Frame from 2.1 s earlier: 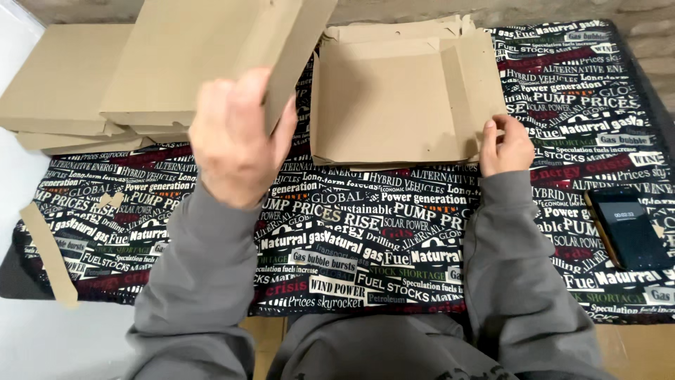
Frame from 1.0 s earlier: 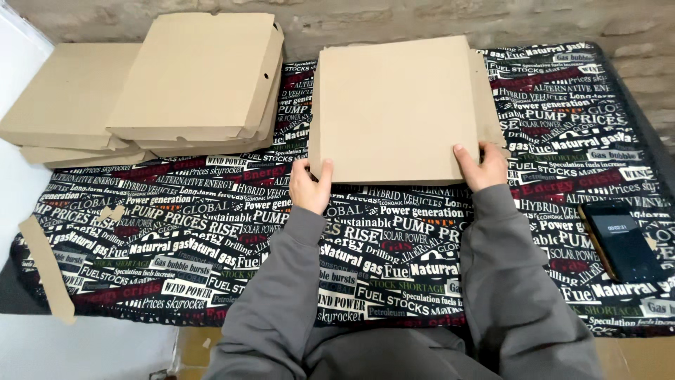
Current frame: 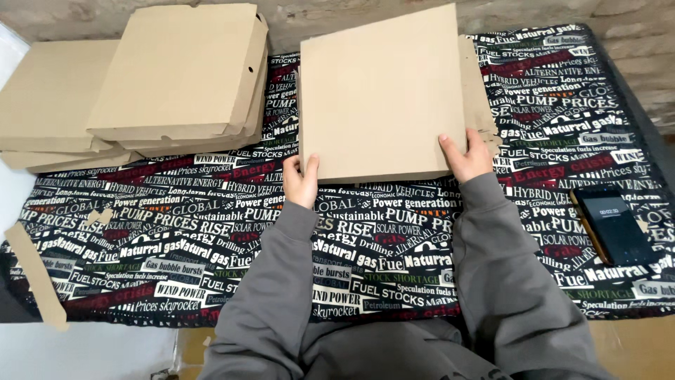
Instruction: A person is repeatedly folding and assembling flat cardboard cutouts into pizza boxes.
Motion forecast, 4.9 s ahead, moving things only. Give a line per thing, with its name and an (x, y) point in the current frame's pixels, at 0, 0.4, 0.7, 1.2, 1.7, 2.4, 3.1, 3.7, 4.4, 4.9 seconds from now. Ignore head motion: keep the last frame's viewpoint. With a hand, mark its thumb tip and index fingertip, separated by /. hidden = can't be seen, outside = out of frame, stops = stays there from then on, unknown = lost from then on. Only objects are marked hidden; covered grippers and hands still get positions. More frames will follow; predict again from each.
folded cardboard pizza box lid: (382, 97) (380, 98) (377, 102) (373, 109) (381, 89) (345, 166) (350, 167) (380, 114) (291, 68) (179, 117)
left hand: (316, 156)/(302, 159) (315, 153)/(304, 157) (311, 155)/(302, 155) (310, 154)/(302, 144) (313, 162)/(299, 133) (245, 145)/(245, 142) (246, 144)/(249, 138) (306, 159)/(283, 129) (331, 162)/(296, 165) (218, 165)/(227, 166)
right hand: (440, 135)/(456, 132) (439, 136)/(454, 134) (437, 137)/(449, 137) (449, 134)/(455, 134) (457, 131)/(456, 122) (430, 160)/(425, 154) (429, 159)/(424, 146) (452, 138)/(458, 130) (359, 128)/(370, 116) (242, 137)/(267, 116)

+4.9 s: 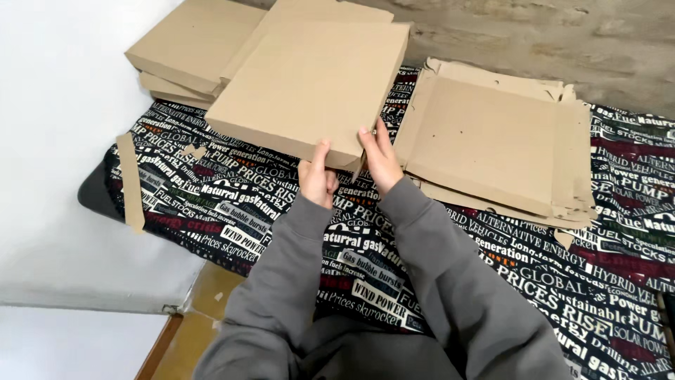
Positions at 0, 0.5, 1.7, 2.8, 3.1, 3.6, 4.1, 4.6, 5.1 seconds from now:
folded cardboard pizza box lid: (311, 90) (302, 87) (295, 70) (170, 28) (177, 42) (188, 40) (299, 35) stops
left hand: (326, 141)/(326, 146) (331, 129)/(326, 136) (325, 123)/(319, 131) (189, 72)/(186, 80) (175, 82)/(160, 102) (205, 82)/(181, 85) (250, 48)/(229, 31) (433, 181)/(435, 170) (441, 180)/(438, 182)
right hand: (362, 125)/(381, 114) (364, 159)/(382, 119) (363, 166)/(374, 128) (425, 233)/(421, 208) (423, 232)/(419, 210) (424, 232)/(422, 206) (425, 232)/(423, 209) (457, 212)/(457, 197) (480, 199)/(494, 180)

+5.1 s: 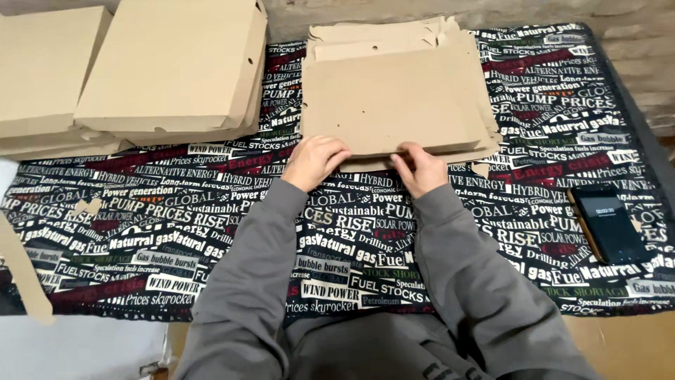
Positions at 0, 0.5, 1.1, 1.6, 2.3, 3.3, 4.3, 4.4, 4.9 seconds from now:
cardboard box cutout with small holes: (392, 103) (390, 104) (396, 105) (370, 131) (373, 140) (382, 111) (321, 48) (273, 46) (170, 67)
left hand: (350, 153)/(349, 156) (332, 165)/(330, 162) (339, 173)/(327, 143) (296, 170)/(283, 148) (282, 163)/(282, 135) (321, 175)/(319, 170) (245, 136)/(239, 138) (203, 130)/(193, 130) (95, 126)/(79, 113)
right hand: (395, 158)/(402, 136) (396, 158)/(402, 156) (392, 157)/(404, 154) (466, 123)/(486, 104) (437, 170)/(429, 175) (402, 172)/(395, 166) (371, 205)/(374, 201) stops

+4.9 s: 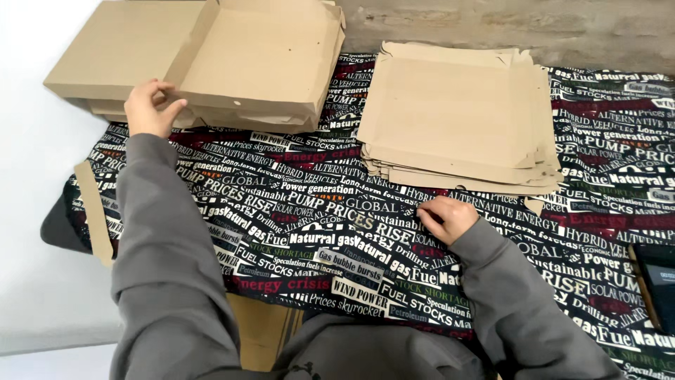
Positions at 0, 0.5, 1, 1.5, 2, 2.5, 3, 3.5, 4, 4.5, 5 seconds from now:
plain cardboard box cutout: (451, 111) (451, 111) (485, 102) (464, 112) (461, 123) (468, 121) (477, 111) (478, 114) (453, 122) (462, 155) (470, 169)
left hand: (186, 103)/(177, 89) (386, 155)/(385, 140) (400, 150)/(408, 151) (364, 153)/(368, 151) (361, 167)/(349, 153) (410, 209)/(411, 187) (412, 190)/(409, 190) (417, 205)/(409, 186) (346, 161)/(342, 157) (341, 180)/(340, 168) (340, 189)/(342, 178)
right hand: (418, 215)/(418, 212) (424, 206)/(425, 203) (426, 206)/(425, 203) (506, 175)/(505, 160) (464, 199)/(462, 187) (437, 195)/(451, 195) (438, 191)/(445, 180) (428, 197)/(432, 186) (500, 172)/(507, 164) (523, 166)/(529, 159) (559, 166)/(573, 155)

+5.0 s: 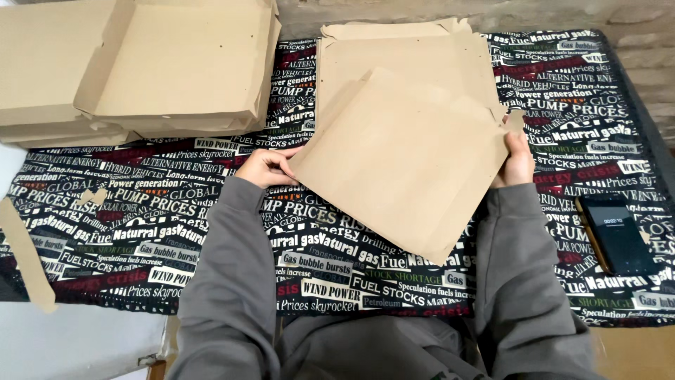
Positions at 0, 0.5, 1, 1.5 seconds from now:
plain cardboard box cutout: (399, 160) (403, 164) (401, 167) (395, 121)
left hand: (297, 186)/(297, 174) (299, 186)/(298, 174) (302, 186)/(302, 173) (308, 175)/(304, 163)
right hand: (506, 131)/(517, 119) (524, 131)/(514, 126) (513, 126)/(498, 121) (541, 122)/(524, 118)

